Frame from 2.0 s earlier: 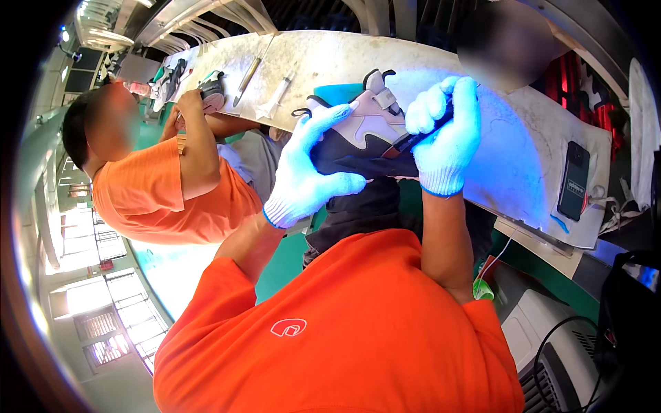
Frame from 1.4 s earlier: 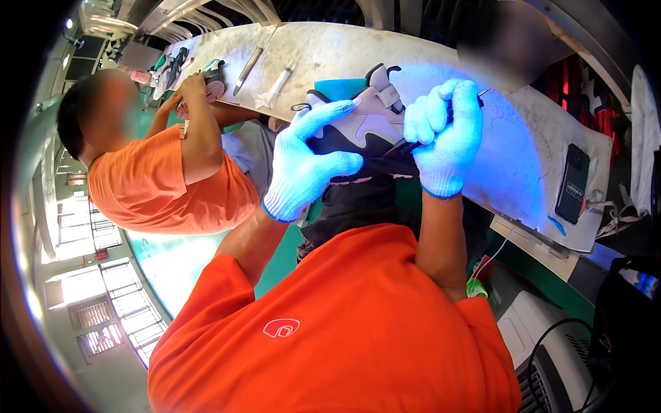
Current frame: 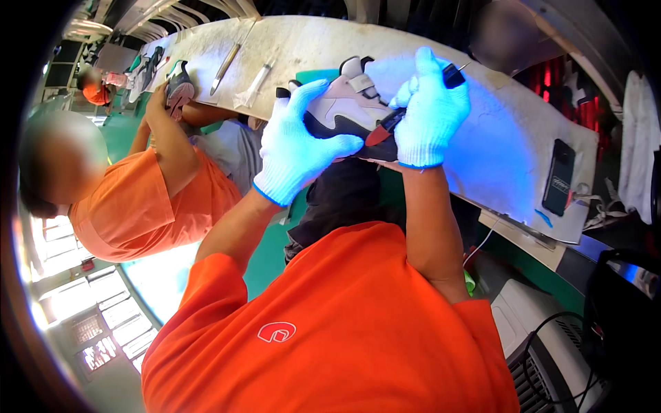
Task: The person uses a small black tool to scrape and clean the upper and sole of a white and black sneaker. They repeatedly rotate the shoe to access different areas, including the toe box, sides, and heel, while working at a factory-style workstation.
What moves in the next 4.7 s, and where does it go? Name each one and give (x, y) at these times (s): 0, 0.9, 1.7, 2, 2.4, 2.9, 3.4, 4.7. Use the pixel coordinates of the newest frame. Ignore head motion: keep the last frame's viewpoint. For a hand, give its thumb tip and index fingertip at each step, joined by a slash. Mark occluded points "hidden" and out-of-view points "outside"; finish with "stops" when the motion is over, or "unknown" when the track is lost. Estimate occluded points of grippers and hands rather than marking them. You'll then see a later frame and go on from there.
white and black sneaker on blue last: (349, 116) (369, 115) (407, 120) (412, 125) (435, 124) (432, 119) (438, 124) (435, 143)
black-handled scraper knife: (398, 117) (451, 102) (476, 139) (479, 153) (486, 142) (463, 117) (470, 125) (477, 128)
left hand: (356, 143)/(322, 84) (356, 88)/(347, 48) (355, 143)/(368, 92) (370, 162)/(392, 80) (412, 165)/(448, 87) (417, 159)/(448, 85) (432, 161)/(447, 94) (418, 176)/(450, 107)
right hand: (425, 51)/(422, 67) (438, 62)/(439, 70) (448, 103)/(452, 104) (449, 102)/(457, 110) (482, 85)/(480, 93) (511, 78)/(487, 88) (521, 82)/(501, 91) (515, 91)/(496, 96)

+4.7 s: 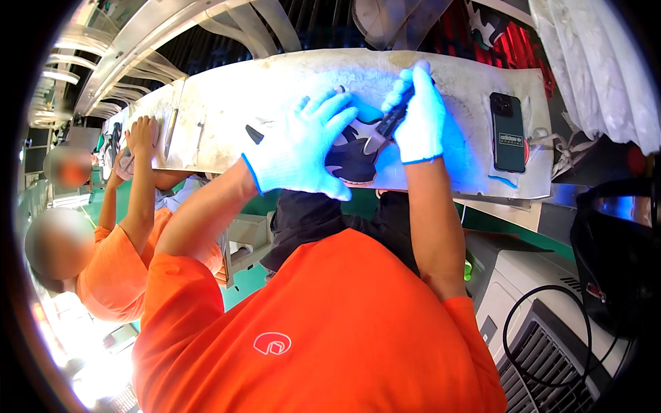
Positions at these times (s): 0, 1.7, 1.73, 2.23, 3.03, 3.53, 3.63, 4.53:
white and black sneaker on blue last: (349, 148) (324, 152) (324, 154) (327, 160) (312, 139) stops
black-handled scraper knife: (395, 116) (375, 186) (375, 188) (375, 188) (346, 153) (354, 160) (350, 161) (371, 120)
left hand: (344, 184)/(352, 107) (331, 194)/(287, 110) (331, 194)/(288, 111) (333, 190)/(291, 117) (315, 159)/(293, 98) (297, 178)/(284, 118) (312, 175)/(291, 115) (325, 167)/(299, 123)
right hand: (422, 63)/(404, 76) (388, 128)/(374, 135) (390, 130)/(376, 135) (404, 138)/(389, 142) (335, 110)/(349, 100) (348, 94)/(361, 86) (347, 96)/(361, 87) (348, 102)/(366, 93)

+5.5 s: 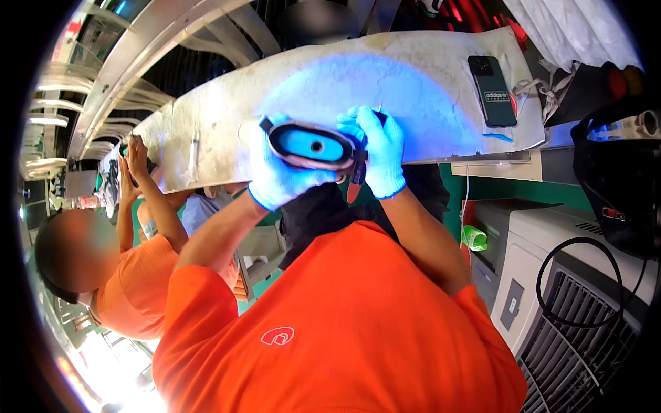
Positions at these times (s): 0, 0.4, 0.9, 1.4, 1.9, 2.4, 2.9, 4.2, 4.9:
white and black sneaker on blue last: (308, 147) (309, 169) (311, 154) (329, 97) (328, 93) (332, 95) (336, 98) (347, 151) outside
black-handled scraper knife: (360, 163) (359, 133) (303, 102) (405, 120) (379, 129) (382, 132) (426, 129) stops
left hand: (333, 176)/(289, 118) (318, 188)/(309, 170) (330, 180)/(293, 134) (329, 124)/(308, 63) (316, 130)/(315, 62) (320, 126)/(317, 63) (246, 116)/(259, 110) (298, 141)/(269, 101) (349, 127)/(269, 41)
right hand: (367, 105)/(357, 110) (342, 115)/(340, 124) (293, 118)/(303, 113) (381, 92)/(389, 95) (358, 129)/(374, 124) (370, 131)/(386, 127) (359, 80)/(376, 61) (378, 160)/(376, 133) (400, 40)/outside

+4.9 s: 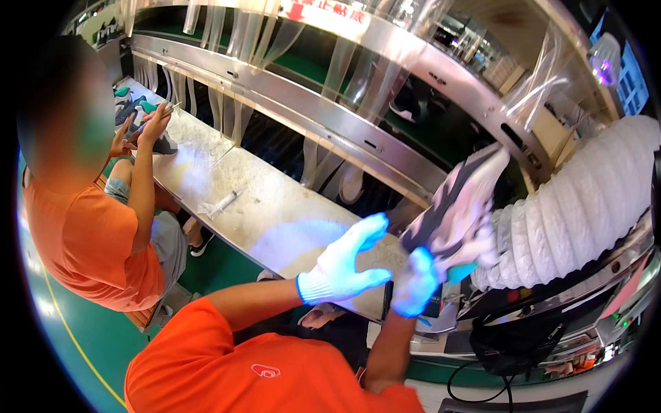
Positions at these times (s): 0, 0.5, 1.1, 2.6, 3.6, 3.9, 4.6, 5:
white and black sneaker on blue last: (460, 212) (481, 55) hidden (471, 52) hidden hidden hidden hidden
white sneaker upper on green last: hidden hidden hidden (311, 254) (296, 266) (337, 254) (346, 285) (336, 291)
black and pink shoe sole: hidden hidden hidden (477, 155) (353, 279) (365, 292) (346, 323) (332, 328)
left hand: (384, 281)/(377, 219) (316, 268)/(315, 253) (315, 276)/(316, 265) (315, 289)/(299, 251) (276, 300)/(290, 288) (328, 284)/(344, 263) (329, 317)/(337, 309) (330, 335)/(316, 327)
right hand: (413, 253)/(436, 235) (482, 62)/(497, 71) (414, 224)/(423, 226) (474, 164)/(479, 168) (333, 316)/(346, 303) (357, 317)/(368, 308) (355, 322)/(361, 310) (327, 334)/(343, 327)

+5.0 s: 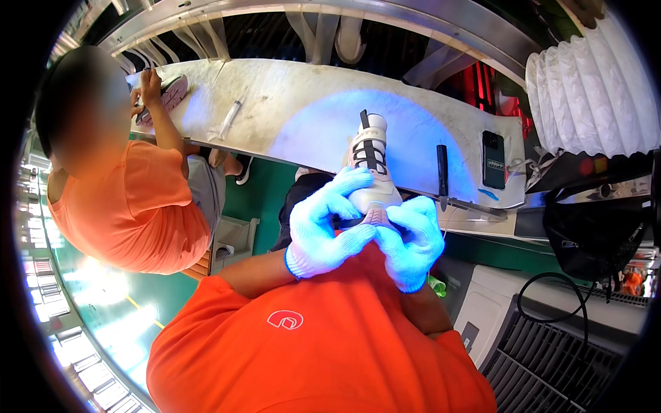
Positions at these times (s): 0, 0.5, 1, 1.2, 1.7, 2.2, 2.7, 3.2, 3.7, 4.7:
white sneaker upper on green last: (371, 167) (369, 164) (370, 164) (370, 165) (367, 165) (370, 158) (369, 153) (363, 153) (350, 149) (346, 139)
black and pink shoe sole: (375, 218) (378, 213) (373, 214) (369, 215) (369, 229) (363, 213) (352, 198) (345, 195) (338, 189) (337, 172)
left hand: (372, 228)/(353, 220) (376, 225)/(353, 216) (370, 224)/(346, 213) (362, 226)/(340, 190) (356, 213)/(362, 195) (355, 231)/(358, 184) (342, 215)/(347, 172) (348, 207)/(344, 166) (326, 184)/(321, 147) (329, 172)/(318, 135)
right hand: (371, 226)/(388, 214) (375, 217)/(391, 208) (370, 216)/(392, 204) (360, 218)/(407, 184) (339, 227)/(374, 184) (335, 204)/(382, 167) (332, 202)/(368, 164) (320, 202)/(359, 166) (323, 208)/(354, 192) (322, 186)/(353, 161)

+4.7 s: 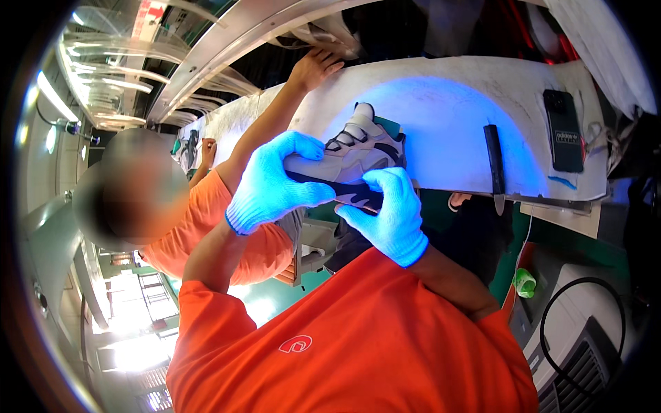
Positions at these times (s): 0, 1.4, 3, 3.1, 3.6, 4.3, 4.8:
white sneaker upper on green last: (353, 155) (353, 145) (364, 139) stops
black and pink shoe sole: (349, 193) (344, 178) (351, 174) (348, 178) stops
left hand: (331, 198)/(318, 161) (325, 187)/(324, 129) (339, 170)/(327, 150) (339, 169)/(327, 149) (336, 169)/(329, 151) (345, 173)/(329, 149) (356, 177)/(344, 139)
right hand: (343, 206)/(366, 177) (342, 192)/(365, 142) (352, 191)/(371, 177) (352, 190)/(371, 176) (352, 190)/(370, 171) (354, 188)/(370, 151) (364, 198)/(375, 160)

